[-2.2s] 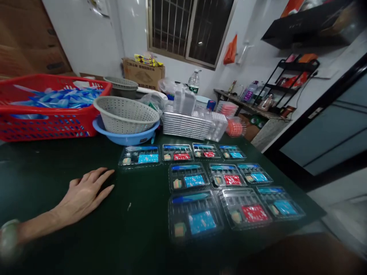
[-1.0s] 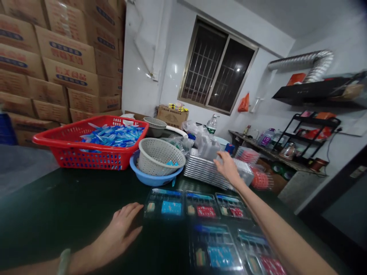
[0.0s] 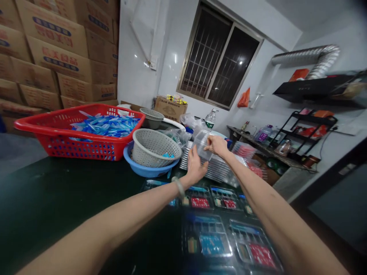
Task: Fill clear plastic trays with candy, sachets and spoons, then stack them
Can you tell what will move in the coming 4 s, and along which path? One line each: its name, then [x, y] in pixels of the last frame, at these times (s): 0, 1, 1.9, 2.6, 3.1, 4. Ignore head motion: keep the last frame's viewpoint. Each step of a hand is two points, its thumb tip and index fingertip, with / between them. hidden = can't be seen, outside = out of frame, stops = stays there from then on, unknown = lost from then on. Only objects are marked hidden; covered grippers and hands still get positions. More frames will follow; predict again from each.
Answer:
clear tray with blue sachet: [158, 189] [158, 189] [185, 256] outside outside outside
left hand: [208, 160]/[197, 147] [204, 180]/[204, 160] outside/[195, 223] outside/[208, 271] outside/[257, 274] outside/[182, 269]
right hand: [206, 147]/[209, 145] [233, 191]/[231, 188] outside outside outside outside

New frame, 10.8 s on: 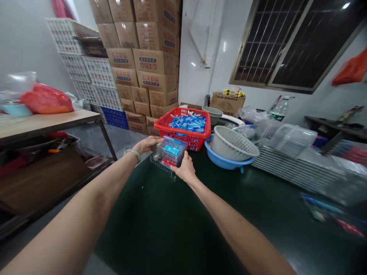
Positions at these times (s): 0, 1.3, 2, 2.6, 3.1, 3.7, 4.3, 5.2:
clear tray with red sachet: [335, 217] [335, 217] [327, 204] [342, 251] [331, 248] outside outside [205, 211]
right hand: [171, 168]/[186, 151] outside outside outside outside outside outside [217, 201]/[216, 199]

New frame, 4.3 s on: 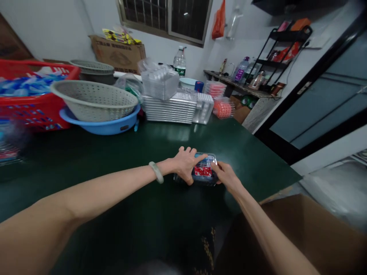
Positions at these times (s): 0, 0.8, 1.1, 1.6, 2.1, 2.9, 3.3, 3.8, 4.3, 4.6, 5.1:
clear tray with red sachet: [200, 169] [10, 218] outside outside outside outside outside outside outside outside outside
left hand: [191, 184]/[208, 155] outside/[37, 178] outside unknown
right hand: [209, 163]/[209, 168] [53, 189]/[71, 184] outside outside outside/[3, 128] [13, 127]/[18, 139] [13, 130]/[35, 137] outside/[28, 139] outside/[13, 131] outside/[6, 129] outside/[12, 125]

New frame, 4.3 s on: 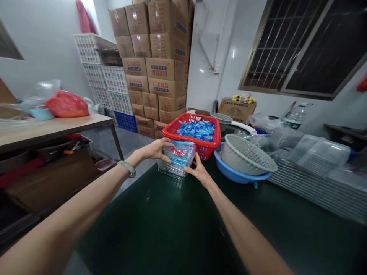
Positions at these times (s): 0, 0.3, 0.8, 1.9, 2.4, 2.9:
left hand: [170, 162]/[176, 146] [174, 157]/[180, 144] [175, 159]/[179, 144] [179, 160]/[183, 151] [178, 163]/[180, 145] [172, 163]/[176, 144]
right hand: [185, 167]/[197, 151] [189, 160]/[196, 150] [184, 161]/[199, 149] [187, 163]/[184, 155] [185, 165]/[184, 152] [184, 168]/[188, 149]

